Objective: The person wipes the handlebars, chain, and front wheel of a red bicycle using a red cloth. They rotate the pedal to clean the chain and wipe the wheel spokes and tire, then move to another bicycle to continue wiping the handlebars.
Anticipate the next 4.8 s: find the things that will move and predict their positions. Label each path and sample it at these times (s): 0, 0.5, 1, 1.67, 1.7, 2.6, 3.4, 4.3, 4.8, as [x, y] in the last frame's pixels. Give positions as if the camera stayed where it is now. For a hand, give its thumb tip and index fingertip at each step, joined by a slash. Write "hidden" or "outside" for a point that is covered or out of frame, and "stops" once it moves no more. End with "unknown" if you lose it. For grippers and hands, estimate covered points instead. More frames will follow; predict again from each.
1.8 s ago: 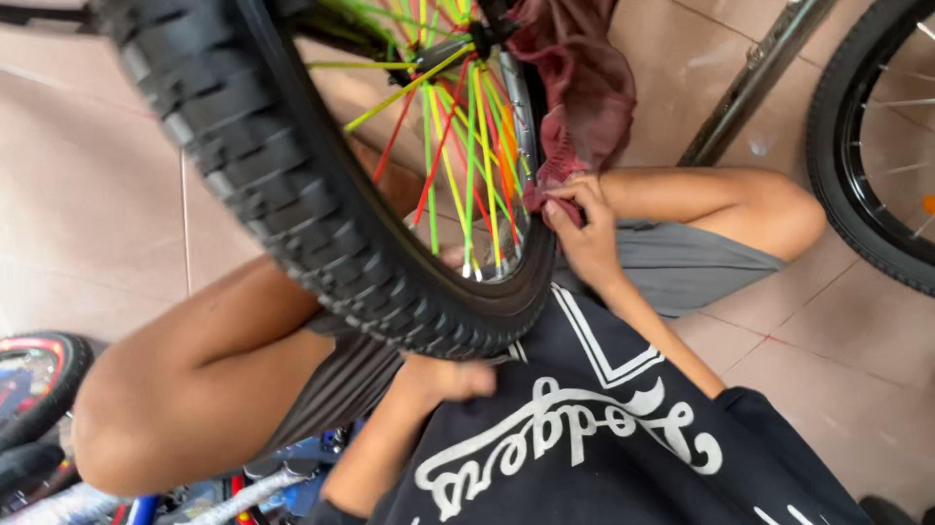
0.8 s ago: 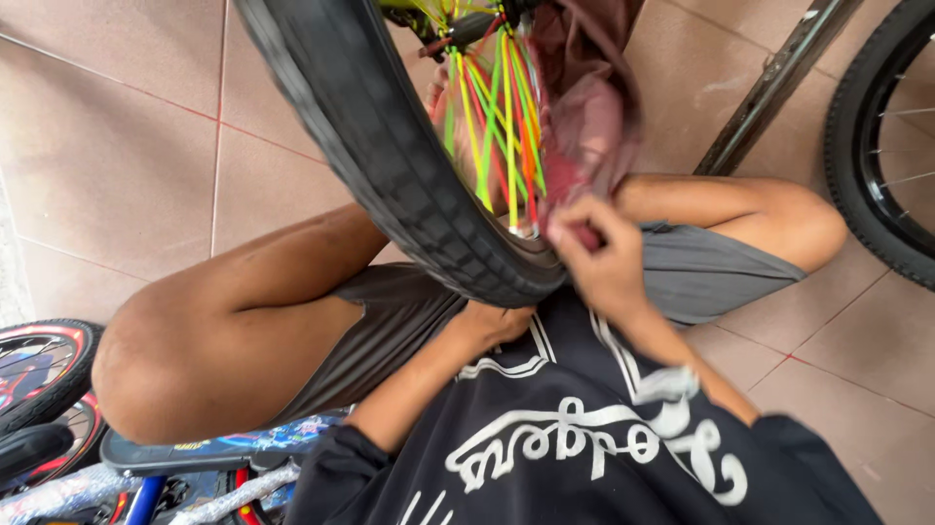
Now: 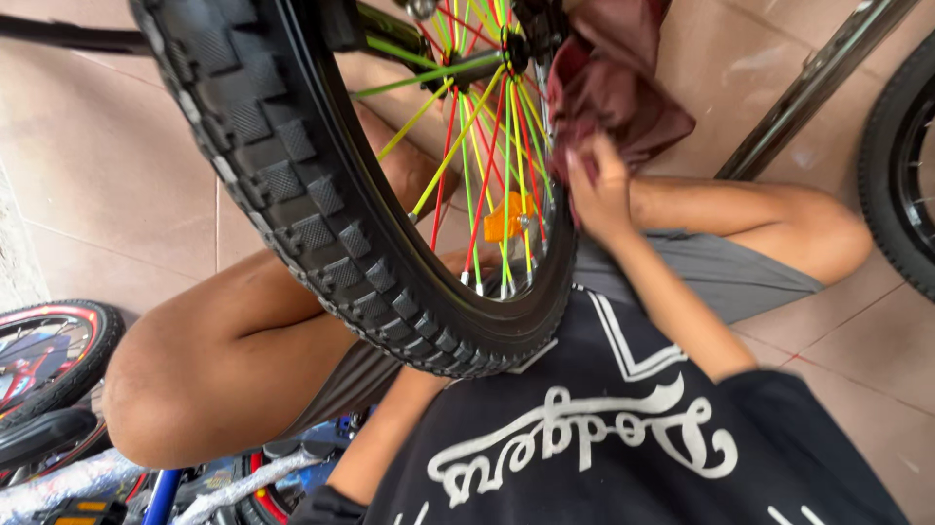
dark red cloth: [614, 88] [608, 128] [615, 101] [622, 101] [624, 97] [624, 112] [637, 57] [620, 72] [592, 166]
red bicycle's front wheel with neon spokes: [475, 66] [474, 58] [482, 53] [486, 53] [487, 51] [480, 47] [470, 50] [472, 64] [472, 45]
left hand: [443, 324]/[485, 286] [493, 309]/[507, 273] [535, 302]/[532, 259] [543, 306]/[534, 256] [546, 294]/[534, 248] [566, 283]/[551, 218] [573, 304]/[540, 226] [550, 342]/[526, 275] [543, 343]/[550, 305]
right hand: [569, 155]/[573, 160] [566, 217]/[569, 215] [578, 170]/[583, 169] [574, 168]/[580, 167] [575, 156]/[582, 155] [581, 165]/[590, 167] [563, 58]/[572, 60] [566, 115]/[576, 115] [570, 278]/[576, 277]

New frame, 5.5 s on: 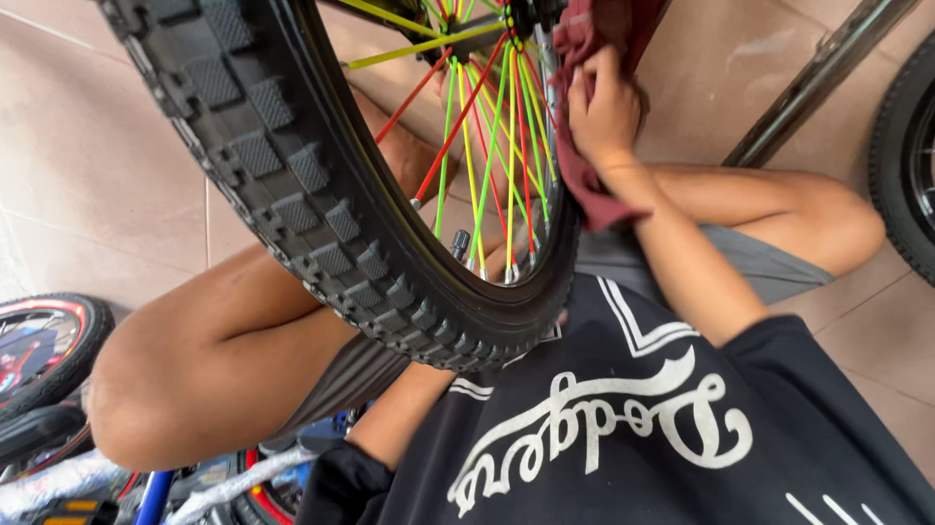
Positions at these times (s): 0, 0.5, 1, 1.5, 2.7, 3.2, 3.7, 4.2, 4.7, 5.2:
dark red cloth: [587, 58] [596, 222] [601, 123] [604, 160] [606, 154] [605, 167] [607, 226] [621, 212] [611, 231] [604, 194]
red bicycle's front wheel with neon spokes: [475, 36] [473, 32] [472, 39] [472, 37] [483, 32] [474, 36] [479, 15] [478, 37] [474, 31] [470, 20]
left hand: [551, 321]/[542, 270] [502, 323]/[491, 275] [536, 336]/[534, 289] [547, 292]/[537, 253] [547, 349]/[539, 274] [568, 275]/[531, 203] [540, 342]/[532, 291] [541, 349]/[541, 307] [550, 274]/[544, 240] [546, 326]/[539, 281]
right hand: [577, 73]/[589, 72] [582, 311]/[588, 304] [570, 76]/[577, 55] [578, 197]/[579, 194] [569, 172]/[567, 140] [566, 136]/[574, 132] [573, 284]/[573, 271] [563, 170]/[573, 141] [564, 164]/[576, 154] [565, 251]/[563, 238]

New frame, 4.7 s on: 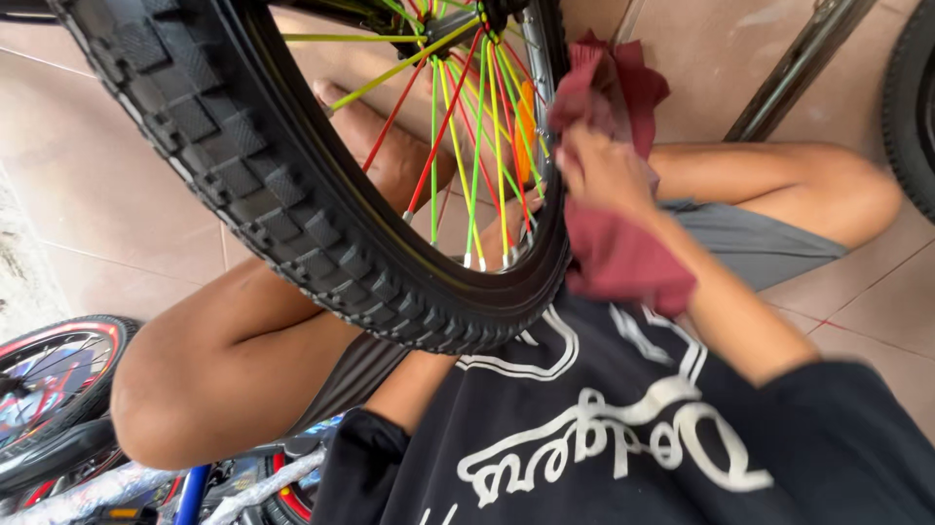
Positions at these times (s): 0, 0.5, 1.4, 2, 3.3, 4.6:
dark red cloth: [614, 219] [597, 181] [608, 200] [614, 128] [609, 96] [626, 194]
red bicycle's front wheel with neon spokes: [453, 29] [446, 19] [450, 23] [451, 31] [449, 38] outside
left hand: [550, 265]/[542, 232] [548, 318]/[538, 273] [549, 322]/[535, 260] [532, 197]/[531, 185] [504, 265]/[526, 222] [639, 226]/[629, 151]
right hand: [559, 154]/[571, 143] [562, 242]/[560, 228] [566, 109]/[576, 106] [570, 169]/[578, 165] [567, 189]/[572, 181] [665, 195]/[654, 175]

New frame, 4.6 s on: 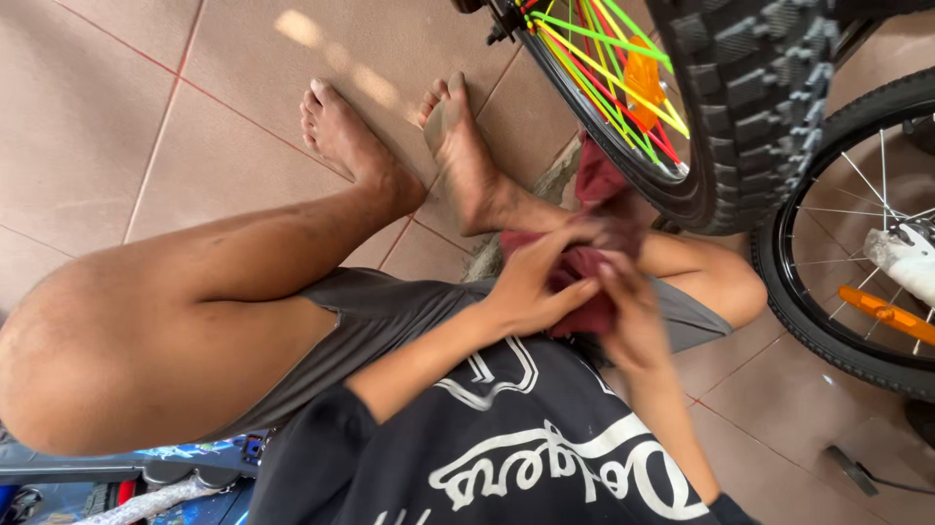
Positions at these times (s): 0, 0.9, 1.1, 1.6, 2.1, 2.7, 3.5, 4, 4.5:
dark red cloth: [584, 262] [606, 196] [597, 206] [607, 209] [600, 202] [574, 198] [539, 148] [531, 126] [478, 200]
red bicycle's front wheel with neon spokes: [636, 36] [667, 47] [665, 27] [654, 13] [647, 15] [629, 0] outside outside outside
left hand: [602, 287]/[602, 225] [607, 114]/[593, 101] [601, 121]/[599, 110] [619, 143]/[620, 130] [639, 169]/[638, 176] [671, 149]/[658, 146] [662, 161]/[663, 144] [644, 98]/[638, 93] [480, 168]/[485, 137]
right hand: [608, 272]/[600, 254] [701, 230]/[692, 225] [710, 237]/[724, 221] [719, 239]/[730, 167] [716, 248]/[716, 170] [707, 239]/[706, 164] [734, 202]/[755, 145] [906, 25]/outside unknown

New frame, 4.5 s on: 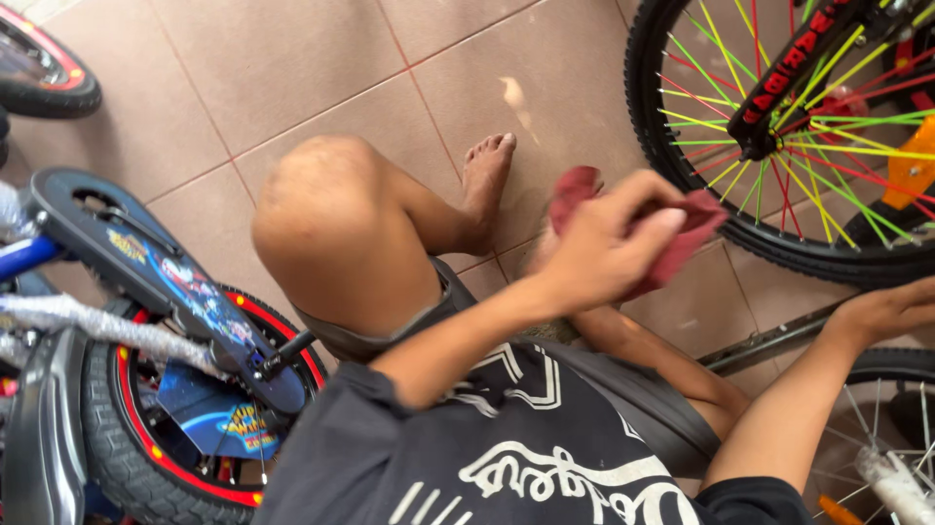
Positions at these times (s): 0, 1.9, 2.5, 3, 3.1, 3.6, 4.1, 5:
dark red cloth: [650, 241] [334, 53] outside outside outside hidden hidden outside
left hand: [675, 216]/[678, 204] outside outside outside [108, 44]/[188, 32] unknown

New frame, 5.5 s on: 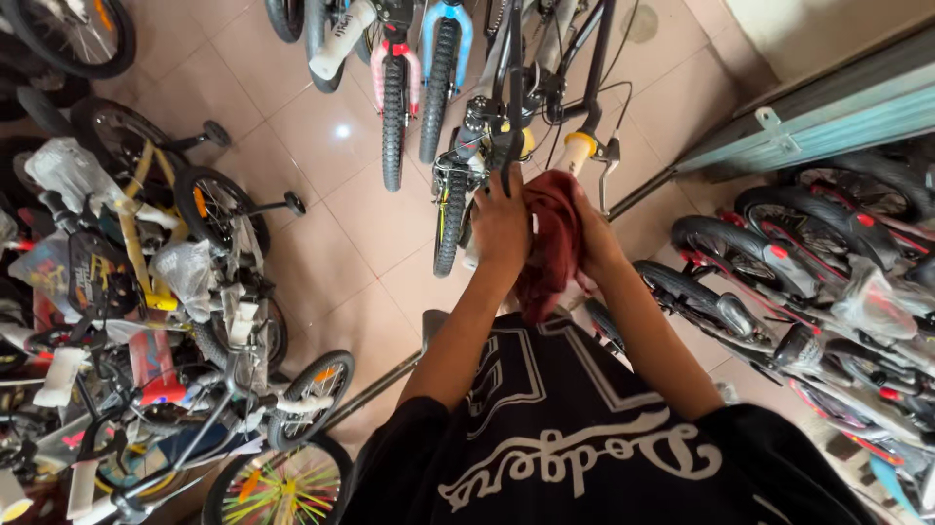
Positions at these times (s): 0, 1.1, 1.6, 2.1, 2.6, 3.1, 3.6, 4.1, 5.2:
dark red cloth: [549, 245] [592, 283] [623, 361] [542, 403] [460, 480] outside outside outside outside
yellow BMX bicycle with wrapped frame: [555, 73] [578, 108] [592, 169] [554, 209] [528, 253] [517, 316] [477, 339] [444, 362] [433, 317]
left hand: [514, 208]/[510, 161] [482, 161]/[478, 133] [480, 160]/[476, 130] [520, 179]/[505, 135] [477, 181]/[493, 150] [508, 259]/[537, 236] [521, 355]/[539, 373] [467, 400]/[467, 411] [473, 229]/[482, 175]
right hand: [580, 187]/[550, 187] [627, 258]/[617, 251] [643, 337]/[631, 329] [563, 394]/[561, 386] [469, 455]/[480, 439] [428, 521]/[437, 517] outside outside outside

